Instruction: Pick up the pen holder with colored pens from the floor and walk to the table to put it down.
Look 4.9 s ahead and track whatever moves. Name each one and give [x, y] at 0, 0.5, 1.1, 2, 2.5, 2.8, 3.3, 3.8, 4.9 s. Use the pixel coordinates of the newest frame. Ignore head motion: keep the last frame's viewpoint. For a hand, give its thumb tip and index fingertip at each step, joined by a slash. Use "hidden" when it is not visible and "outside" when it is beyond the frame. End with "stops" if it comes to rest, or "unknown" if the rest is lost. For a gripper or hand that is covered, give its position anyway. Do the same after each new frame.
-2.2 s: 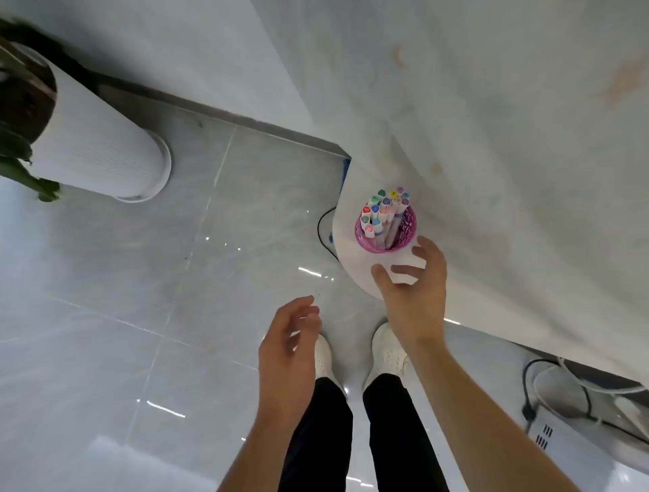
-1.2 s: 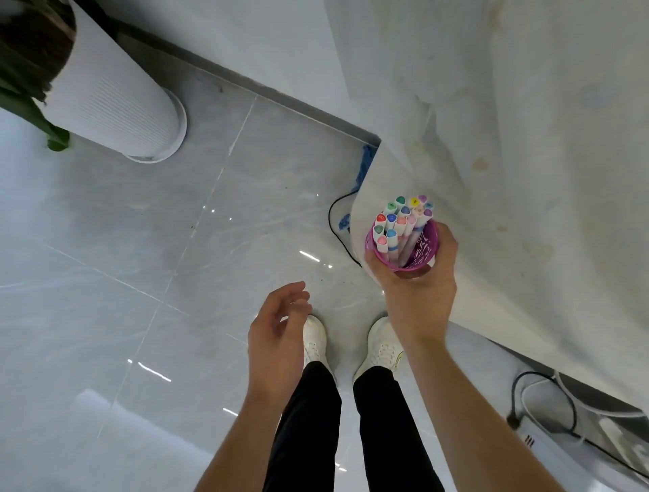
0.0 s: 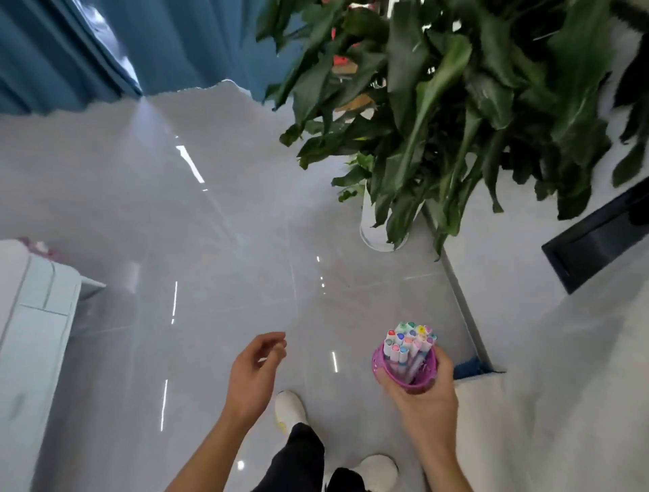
magenta openwork pen holder: [406, 368] [293, 297] [222, 213] [151, 118] [70, 80] [48, 63] [22, 53] outside outside
bunch of white colored markers: [409, 348] [292, 279] [216, 198] [144, 107] [61, 70] [40, 54] [12, 46] outside outside
left hand: [280, 348]/[288, 337] [177, 317]/[184, 308] [140, 252]/[144, 245] [88, 169]/[89, 165] [21, 142]/[22, 138] [7, 126]/[7, 123] outside outside outside
right hand: [374, 375]/[417, 342] [272, 308]/[307, 273] [208, 229]/[228, 195] [142, 134]/[155, 108] [65, 98]/[73, 69] [46, 81]/[49, 51] [17, 66]/[24, 49] outside outside

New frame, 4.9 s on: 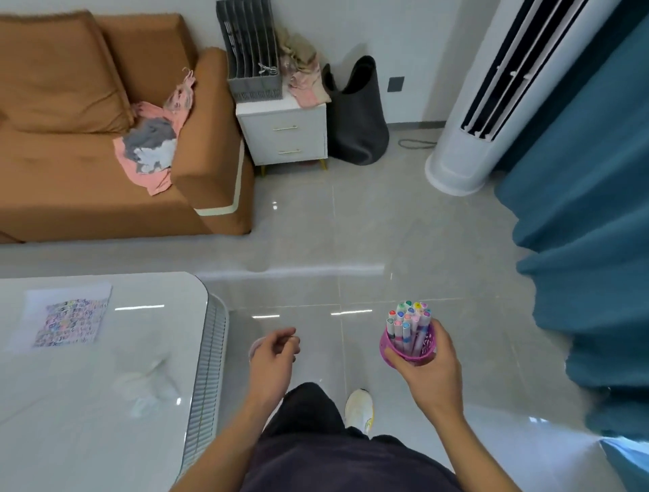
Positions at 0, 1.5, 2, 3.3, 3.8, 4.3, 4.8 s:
magenta openwork pen holder: [409, 346] [243, 116] [185, 118] [3, 152] outside outside outside
bunch of white colored markers: [408, 326] [234, 110] [173, 115] outside outside outside outside
left hand: [294, 340]/[296, 332] [199, 176]/[196, 170] [167, 187]/[162, 186] [50, 206]/[42, 208] [41, 231]/[33, 234] [43, 241]/[35, 246] [39, 225]/[36, 232]
right hand: [385, 352]/[419, 319] [236, 129]/[235, 103] [185, 132]/[170, 110] [17, 162]/outside outside outside outside

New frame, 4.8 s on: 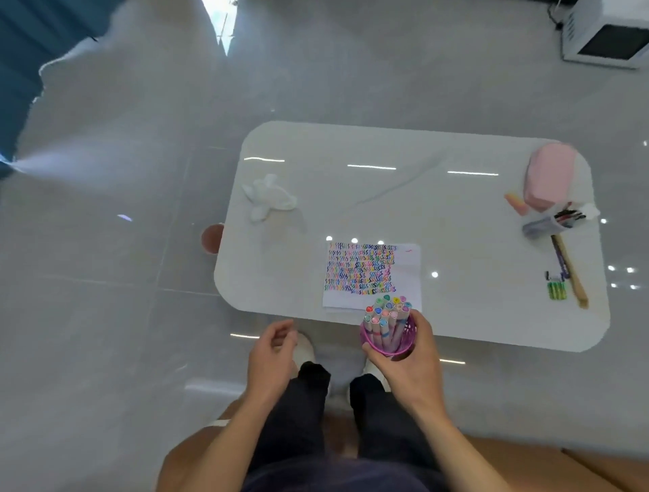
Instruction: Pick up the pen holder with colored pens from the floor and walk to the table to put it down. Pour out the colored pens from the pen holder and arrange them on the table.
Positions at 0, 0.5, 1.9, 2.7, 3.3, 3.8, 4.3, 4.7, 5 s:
magenta openwork pen holder: [388, 336] [353, 323] [301, 302] [294, 296] [290, 291] stops
bunch of white colored markers: [386, 319] [353, 310] [298, 288] [292, 282] [286, 276] [284, 277] [283, 274] stops
left hand: [293, 334]/[295, 324] [294, 333]/[295, 323] [293, 313]/[291, 308] [298, 305]/[286, 296] [305, 294]/[282, 281] stops
right hand: [361, 351]/[395, 313] [333, 336]/[361, 301] [287, 309]/[302, 284] [283, 299]/[304, 267] [271, 283]/[289, 259] [273, 277]/[284, 266] [276, 274]/[282, 265] stops

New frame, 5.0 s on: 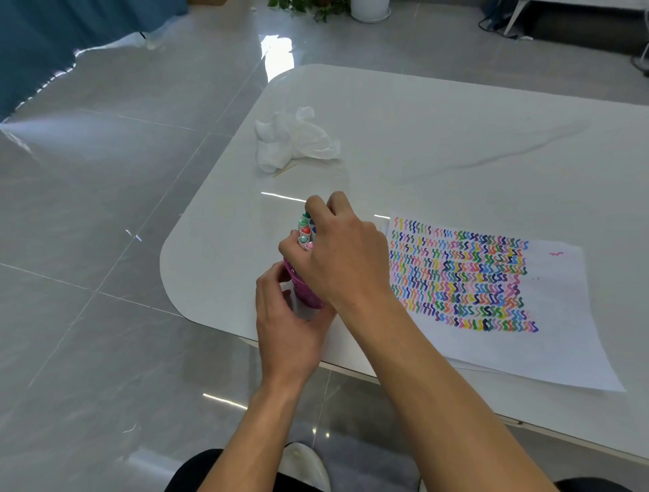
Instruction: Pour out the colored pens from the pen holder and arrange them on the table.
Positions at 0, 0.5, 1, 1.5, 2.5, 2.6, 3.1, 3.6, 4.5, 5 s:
magenta openwork pen holder: [307, 282] [303, 272] [302, 260] [293, 241] stops
bunch of white colored markers: [306, 235] [314, 239] [360, 212] [364, 258] [354, 255] stops
white marker with light blue band: hidden hidden hidden hidden [375, 290] [375, 290] [375, 290] [375, 290] [376, 289] [398, 281]
small white marker cap: hidden hidden hidden hidden hidden [375, 259] [375, 259] [375, 259] [376, 259] [397, 249]
left hand: [340, 295]/[294, 257] [338, 296]/[289, 257] [326, 287]/[278, 246] [311, 268]/[271, 235] [314, 263]/[271, 232] [315, 266]/[268, 232] [309, 291]/[283, 276] [376, 333]/[373, 318] [383, 318]/[370, 322] [412, 315]/[404, 319]
right hand: [292, 230]/[311, 217] [293, 235]/[309, 219] [397, 165]/[400, 176] [386, 216]/[387, 236] [361, 194]/[370, 195] [373, 196]/[378, 197] [421, 266]/[417, 273] [449, 345]/[451, 358] [452, 323]/[450, 321] [452, 306]/[449, 316]

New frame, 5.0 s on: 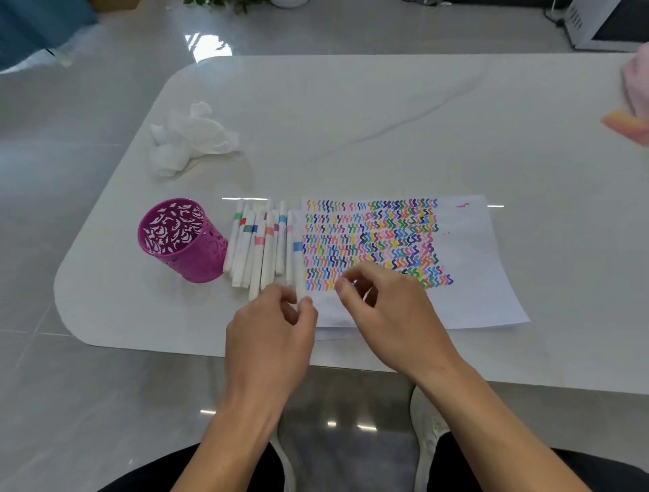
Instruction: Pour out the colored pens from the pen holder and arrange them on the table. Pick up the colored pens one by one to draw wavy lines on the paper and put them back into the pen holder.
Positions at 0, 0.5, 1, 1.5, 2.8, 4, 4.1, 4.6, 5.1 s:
white marker with light blue band: [299, 264] [369, 261] [410, 291] [432, 307] [463, 280] [483, 270] [483, 266] [464, 275] [422, 293]
small white marker cap: [298, 232] [353, 228] [370, 290] [399, 306] [394, 279] [382, 284] [380, 279] [353, 279] [347, 275]
left hand: [304, 295]/[299, 300] [380, 288]/[380, 296] [375, 274]/[385, 282] [410, 298]/[413, 305] [415, 275]/[415, 266] [391, 281]/[394, 272] [388, 279]/[391, 268] [361, 273]/[361, 265] [355, 273]/[355, 259]
right hand: [338, 279]/[338, 290] [363, 254]/[369, 268] [391, 291]/[401, 290] [410, 299]/[441, 316] [456, 270]/[440, 248] [461, 253]/[452, 248] [461, 252]/[454, 247] [436, 258]/[435, 254] [390, 273]/[390, 265]

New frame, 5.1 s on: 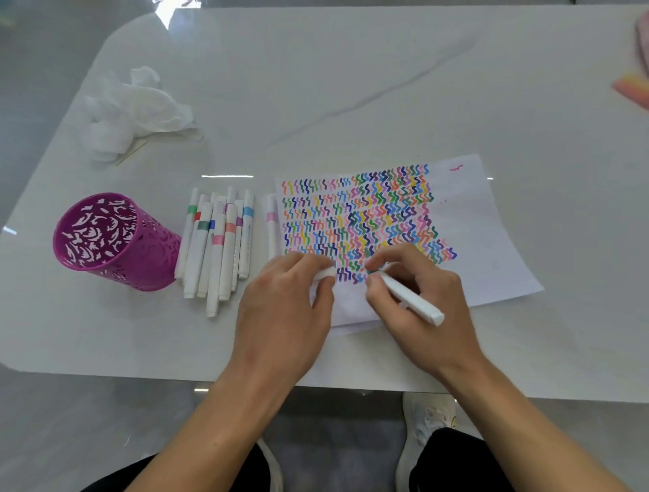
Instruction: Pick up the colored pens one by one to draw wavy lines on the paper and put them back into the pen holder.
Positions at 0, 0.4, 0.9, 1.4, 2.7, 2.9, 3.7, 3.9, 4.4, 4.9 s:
white marker with light blue band: [409, 297] [355, 306] [335, 308] [332, 311] [345, 287] [344, 259] [328, 256] [325, 252] [326, 257] [324, 251]
small white marker cap: [324, 274] [281, 297] [277, 300] [278, 299] [261, 293] [255, 283] [273, 279] [271, 276] [273, 280] [257, 260]
left hand: [330, 278]/[330, 260] [285, 304]/[283, 287] [287, 298]/[287, 273] [289, 295]/[286, 267] [265, 293]/[265, 278] [261, 284]/[263, 271] [270, 282]/[279, 269] [265, 276]/[277, 266] [269, 277]/[284, 272] [268, 263]/[275, 244]
right hand: [370, 278]/[370, 270] [313, 297]/[327, 291] [293, 299]/[313, 295] [293, 301]/[310, 296] [302, 285]/[307, 277] [315, 259]/[304, 264] [303, 256]/[294, 265] [302, 252]/[293, 261] [300, 260]/[290, 264] [298, 258]/[284, 256]

